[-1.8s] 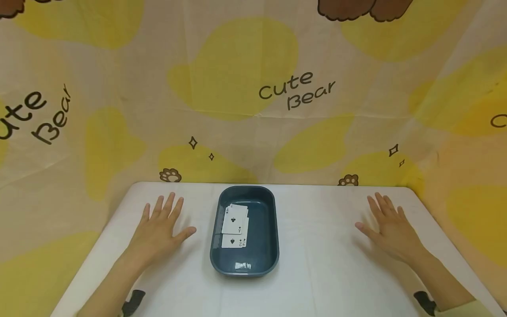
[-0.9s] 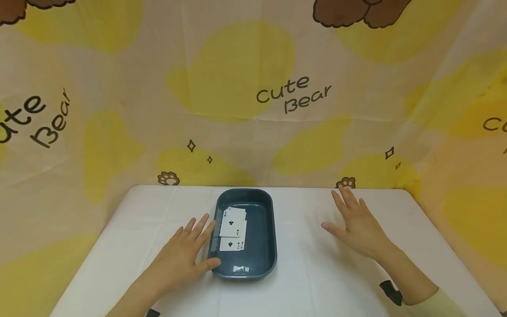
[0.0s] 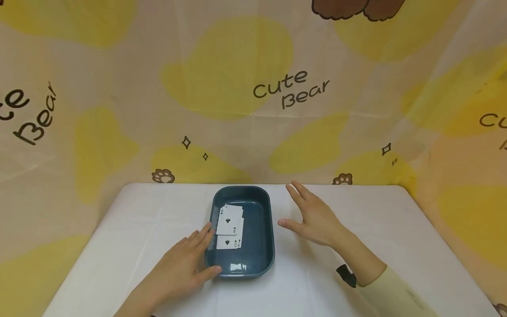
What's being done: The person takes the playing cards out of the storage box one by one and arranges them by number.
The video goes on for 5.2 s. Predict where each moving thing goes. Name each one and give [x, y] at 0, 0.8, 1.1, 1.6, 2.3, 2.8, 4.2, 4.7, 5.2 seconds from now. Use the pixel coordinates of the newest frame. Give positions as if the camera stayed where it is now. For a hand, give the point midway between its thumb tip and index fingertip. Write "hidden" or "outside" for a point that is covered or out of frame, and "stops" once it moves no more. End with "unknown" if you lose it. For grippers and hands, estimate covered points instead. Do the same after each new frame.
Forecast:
ace of clubs playing card: [227, 221] [227, 221] [227, 221] [227, 221] [227, 221] [228, 220] [230, 221] [231, 219] [233, 211]
right hand: [281, 204] [244, 207] [233, 207] [222, 207] [221, 217] [222, 222] [224, 224] [225, 220] [226, 213]

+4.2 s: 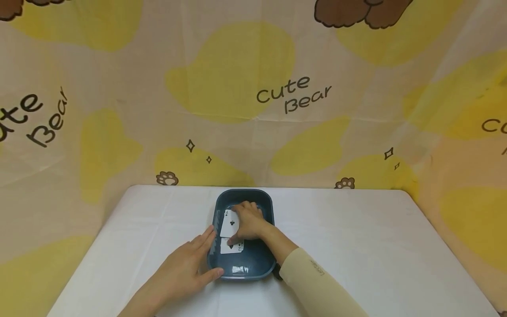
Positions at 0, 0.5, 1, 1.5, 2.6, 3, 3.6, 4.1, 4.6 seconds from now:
ace of clubs playing card: [232, 224] [234, 221] [235, 213] [248, 205] [283, 197] [290, 203] [291, 208] [291, 211] [289, 213]
right hand: [226, 226] [227, 222] [228, 215] [242, 207] [278, 198] [286, 205] [286, 209] [285, 213] [284, 214]

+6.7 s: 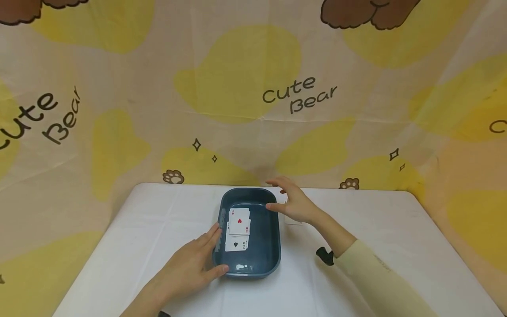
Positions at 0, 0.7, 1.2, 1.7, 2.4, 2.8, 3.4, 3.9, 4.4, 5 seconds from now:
ace of hearts playing card: [239, 221] [239, 221] [239, 221] [239, 221] [239, 221] [238, 221] [239, 221] [239, 218] [242, 213] [251, 207]
right hand: [262, 194] [244, 199] [238, 203] [235, 206] [230, 218] [232, 222] [232, 223] [232, 219] [234, 214] [243, 208]

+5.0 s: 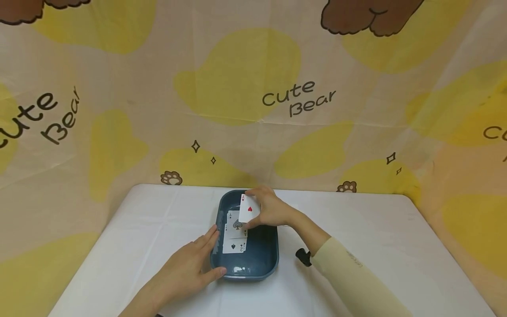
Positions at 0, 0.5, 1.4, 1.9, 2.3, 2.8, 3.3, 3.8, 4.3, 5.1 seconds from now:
ace of hearts playing card: [250, 209] [264, 208] [296, 209] [307, 213] [311, 215] stops
right hand: [242, 210] [257, 209] [292, 209] [301, 214] [305, 216] [306, 218] [305, 218] [305, 219] [307, 214] [298, 203]

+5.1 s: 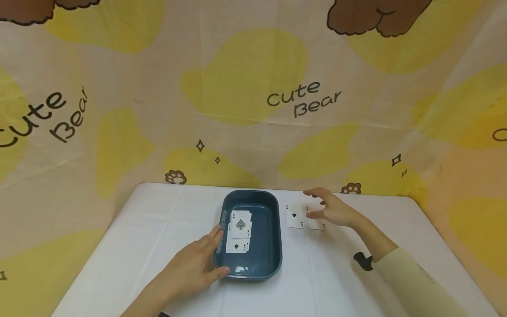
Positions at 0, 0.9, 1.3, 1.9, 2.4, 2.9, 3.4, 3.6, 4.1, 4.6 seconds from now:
right hand: [302, 204] [278, 205] [266, 209] [249, 212] [239, 213] [234, 219] [233, 224] stops

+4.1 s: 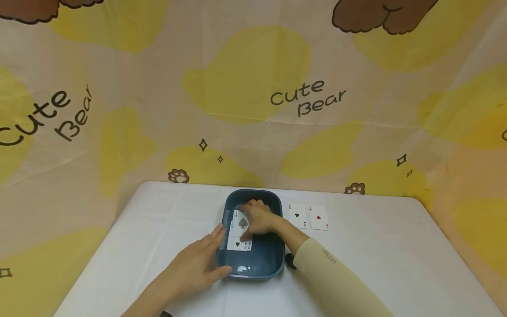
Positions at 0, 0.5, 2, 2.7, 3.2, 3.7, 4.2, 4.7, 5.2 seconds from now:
ace of spades playing card: [242, 223] [241, 221] [265, 215] [285, 210] [300, 209] [316, 209] [329, 210] [335, 213] [339, 216]
right hand: [236, 225] [234, 224] [257, 216] [277, 211] [294, 210] [309, 210] [322, 210] [328, 213] [334, 218]

